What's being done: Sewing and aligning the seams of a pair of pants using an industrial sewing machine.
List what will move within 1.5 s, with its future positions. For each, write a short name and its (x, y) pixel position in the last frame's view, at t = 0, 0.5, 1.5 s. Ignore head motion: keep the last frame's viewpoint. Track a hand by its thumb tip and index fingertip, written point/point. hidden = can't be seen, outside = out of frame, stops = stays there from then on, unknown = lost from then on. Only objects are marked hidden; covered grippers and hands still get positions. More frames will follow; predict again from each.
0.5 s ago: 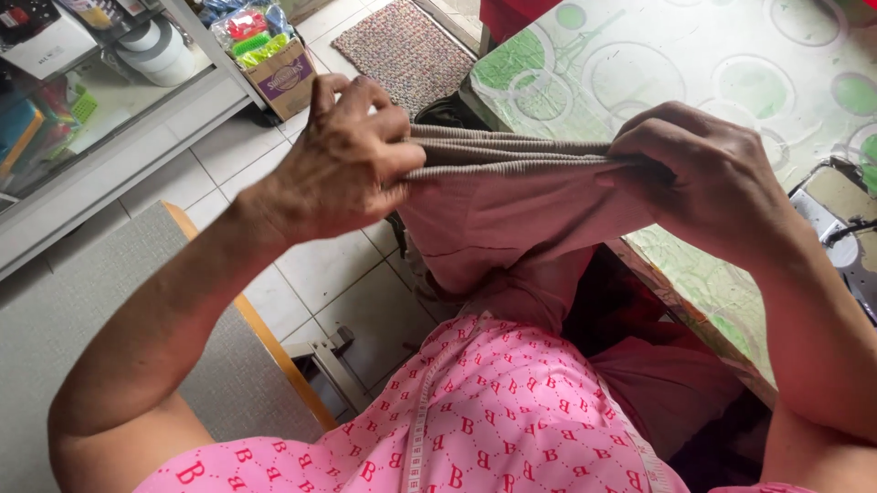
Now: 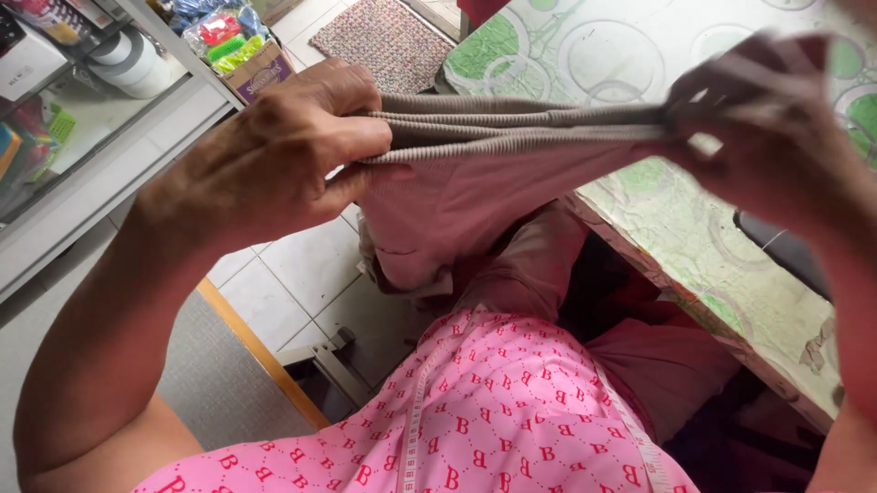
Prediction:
taupe pants with ribbed waistband: (486, 175) (458, 185) (452, 219)
left hand: (399, 168)/(358, 163) (357, 146)/(313, 150) (457, 151)/(474, 62)
right hand: (641, 126)/(666, 124) (613, 172)/(608, 159) (530, 115)/(542, 124)

